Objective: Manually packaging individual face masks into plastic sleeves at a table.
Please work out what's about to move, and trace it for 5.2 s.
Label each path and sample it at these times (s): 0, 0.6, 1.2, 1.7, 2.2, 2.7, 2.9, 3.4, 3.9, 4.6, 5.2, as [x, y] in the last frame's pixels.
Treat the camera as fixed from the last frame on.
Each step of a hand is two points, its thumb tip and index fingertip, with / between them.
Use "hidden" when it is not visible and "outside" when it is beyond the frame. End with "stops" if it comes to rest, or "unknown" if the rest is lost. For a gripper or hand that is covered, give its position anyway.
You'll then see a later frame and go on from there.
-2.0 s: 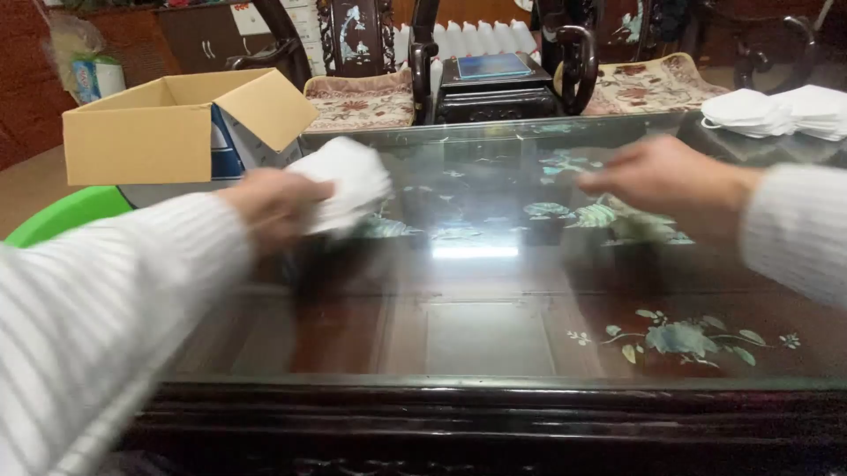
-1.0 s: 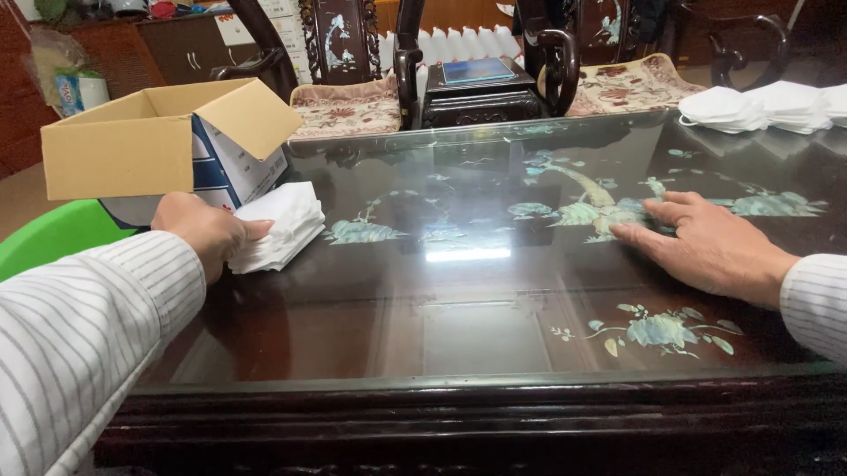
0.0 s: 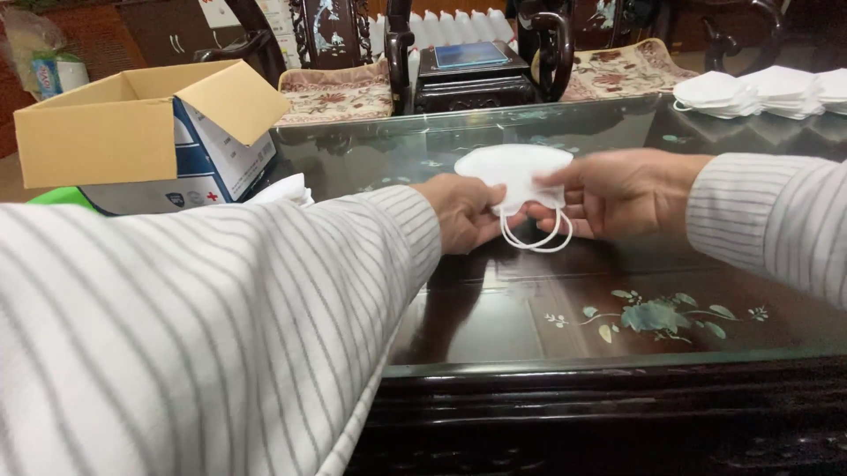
white folded face mask: [513, 175] [525, 187] [521, 202] [520, 202] [525, 200] [523, 200] [564, 176] [537, 227] hidden hidden hidden
blue and white plastic sleeve: hidden hidden hidden hidden [750, 169] [702, 176] [649, 180] [577, 203] [588, 216] [596, 209] [608, 206]
left hand: [507, 185]/[495, 197] [502, 200]/[504, 201] [507, 187]/[501, 195] [505, 189]/[495, 199] [508, 196]/[513, 197] [506, 197]/[513, 197] [544, 177]/[551, 168] [522, 238]/[518, 230] [555, 231]/[555, 228] [500, 227]/[523, 233] [489, 200]/[493, 214]
right hand: [527, 184]/[529, 196] [545, 185]/[535, 193] [591, 131]/[604, 166] unknown

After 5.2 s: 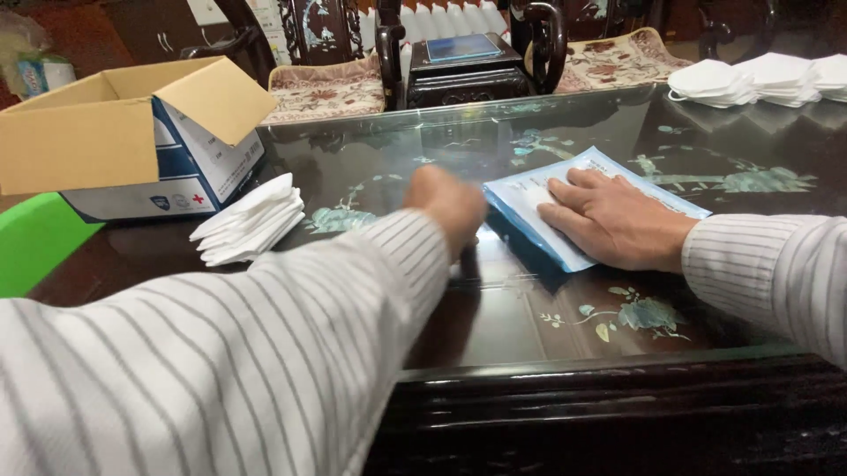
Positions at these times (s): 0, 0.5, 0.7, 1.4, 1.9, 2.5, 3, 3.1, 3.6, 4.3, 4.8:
blue and white plastic sleeve: [589, 206] [731, 179] [717, 168] [717, 168] [717, 168] [717, 168] [717, 168] [717, 168] [717, 168] [660, 188] [598, 213]
white folded face mask: hidden hidden hidden [262, 166] [552, 166] [500, 163] [522, 204] [505, 195] [506, 198] [550, 178] [540, 213]
left hand: [478, 196]/[483, 210] [465, 205]/[471, 205] [465, 191]/[457, 189] [277, 198]/[247, 185] [521, 155]/[486, 165] [492, 194]/[498, 206] [490, 195]/[498, 187] [460, 172]/[490, 177] [496, 194]/[495, 187] [531, 177]/[533, 167] [524, 189]/[516, 189]
right hand: [540, 202]/[541, 188] [692, 177]/[705, 193] [692, 170]/[698, 164] [690, 171]/[691, 181] [578, 110]/[547, 152] [524, 192]/[527, 198] [533, 191]/[514, 193] [528, 192]/[524, 194] [653, 150]/[678, 139] [639, 172]/[649, 185] [554, 174]/[565, 208]

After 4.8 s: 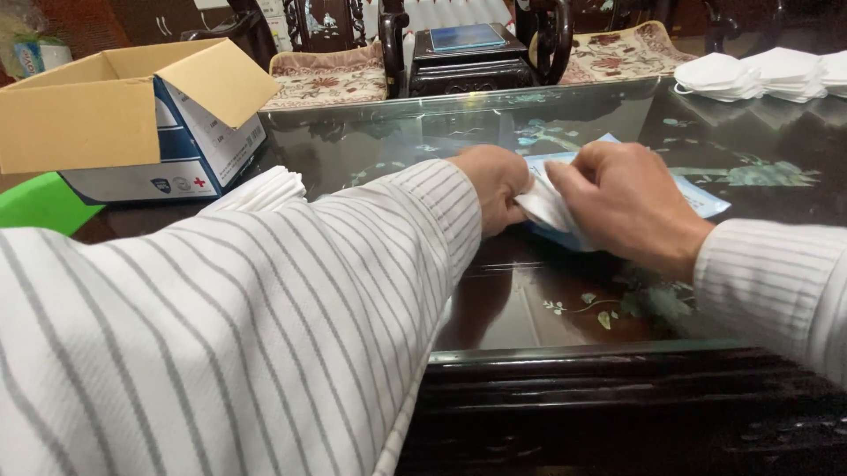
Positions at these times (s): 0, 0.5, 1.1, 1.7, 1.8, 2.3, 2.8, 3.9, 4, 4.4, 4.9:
blue and white plastic sleeve: [615, 193] [616, 196] [620, 187] [620, 187] [621, 187] [616, 186] [758, 173] [753, 155] stops
white folded face mask: hidden hidden hidden hidden hidden hidden hidden [252, 170] [266, 108] [512, 165] [515, 148]
left hand: [530, 178]/[521, 178] [566, 211]/[556, 207] [526, 233]/[542, 235] [561, 236]/[558, 216] [563, 237]/[556, 219] [452, 200]/[445, 191] [449, 196]/[458, 189] [234, 176]/[217, 171] [239, 114]/[240, 121] [483, 183]/[470, 169] [482, 167]/[480, 173]
right hand: [562, 162]/[571, 197] [600, 159]/[610, 138] [606, 170]/[597, 150] [595, 174]/[584, 156] [594, 174]/[576, 160] [576, 193]/[579, 167] [731, 170]/[737, 156] [733, 169]/[739, 157] [733, 169]/[738, 158] [731, 171]/[741, 164] [711, 88]/[708, 103]

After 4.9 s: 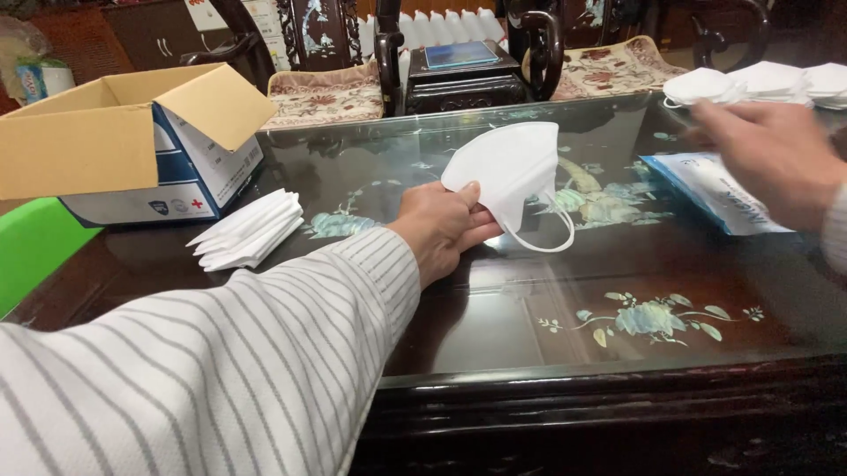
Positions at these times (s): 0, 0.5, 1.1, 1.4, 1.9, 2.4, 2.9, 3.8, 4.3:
blue and white plastic sleeve: [725, 192] [725, 192] [725, 192] [725, 192] [725, 192] [726, 182] [701, 178] [589, 213] [593, 205]
white folded face mask: [507, 167] [505, 173] [501, 165] [510, 183] [510, 203] [512, 203] [524, 199] [559, 220] hidden
left hand: [474, 186]/[473, 191] [496, 182]/[484, 195] [500, 197]/[493, 204] [494, 193]/[494, 195] [494, 192]/[499, 192] [493, 198]/[499, 197] [507, 189]/[511, 186] [577, 239]/[554, 219] [568, 237]/[570, 227]
right hand: [696, 106]/[694, 119] [524, 189]/[518, 198] [522, 195]/[514, 201] [534, 173]/[519, 194] [553, 157]/[558, 162] [669, 181]/[712, 174] [679, 176]/[689, 188] [587, 176]/[582, 170] [596, 182]/[596, 158]

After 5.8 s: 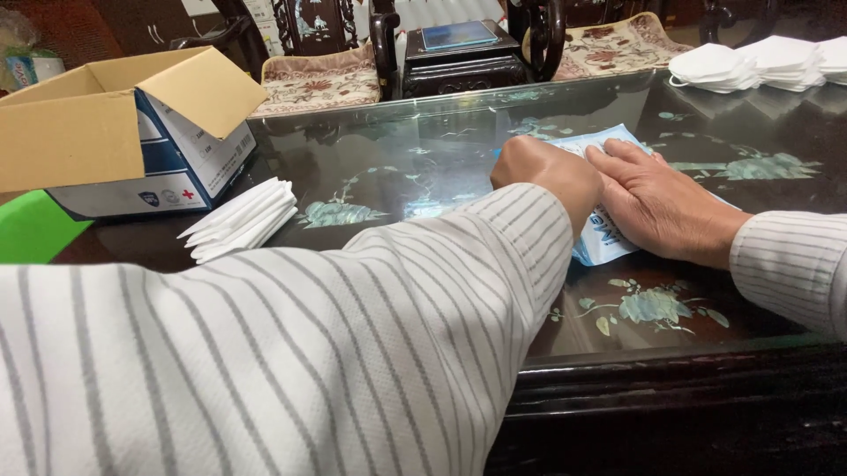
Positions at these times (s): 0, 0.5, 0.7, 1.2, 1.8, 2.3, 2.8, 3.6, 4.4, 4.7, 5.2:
blue and white plastic sleeve: [596, 193] [599, 199] [598, 198] [601, 197] [740, 151] stops
white folded face mask: hidden hidden hidden hidden hidden [248, 198] [400, 87] [506, 148] [502, 155] [496, 142] [502, 179]
left hand: [575, 192]/[558, 181] [537, 248]/[541, 232] [543, 243]/[538, 228] [428, 210]/[427, 196] [421, 171]/[416, 172] [240, 228]/[201, 221] [364, 109]/[358, 110] [478, 166]/[478, 174] [492, 172]/[491, 185] [493, 176]/[494, 186] [467, 165]/[487, 168]
right hand: [594, 170]/[581, 149] [587, 177]/[579, 162] [583, 178]/[578, 157] [582, 190]/[587, 159] [726, 156]/[733, 150] [728, 157]/[736, 146] [728, 154]/[739, 140] [687, 80]/[687, 109] [519, 173]/[515, 182] stops

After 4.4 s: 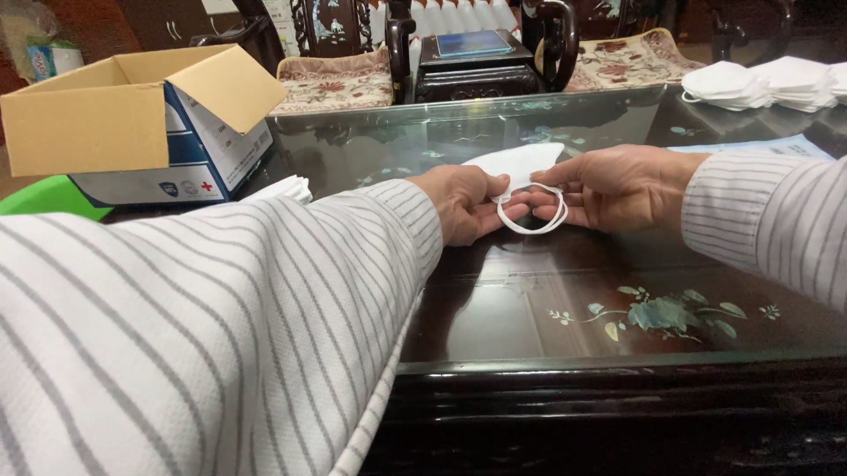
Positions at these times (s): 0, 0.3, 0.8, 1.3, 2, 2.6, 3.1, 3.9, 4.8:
blue and white plastic sleeve: [761, 148] [761, 148] [761, 148] [761, 148] [733, 169] [632, 187] [596, 197] [607, 200] [623, 196]
white folded face mask: [516, 164] [511, 151] [516, 188] [515, 184] [514, 183] [555, 185] hidden hidden hidden
left hand: [505, 180]/[503, 193] [506, 184]/[506, 194] [481, 172]/[500, 176] [507, 182]/[504, 174] [499, 185]/[498, 177] [550, 178]/[540, 172] [569, 219]/[557, 215] [559, 231]/[560, 236] [444, 191]/[450, 187]
right hand: [533, 182]/[528, 191] [538, 181]/[533, 185] [535, 180]/[527, 188] [638, 128]/[651, 129] [714, 180]/[718, 187] [594, 163]/[594, 185] [591, 164]/[606, 146] [598, 176]/[594, 153] [605, 193]/[604, 174]

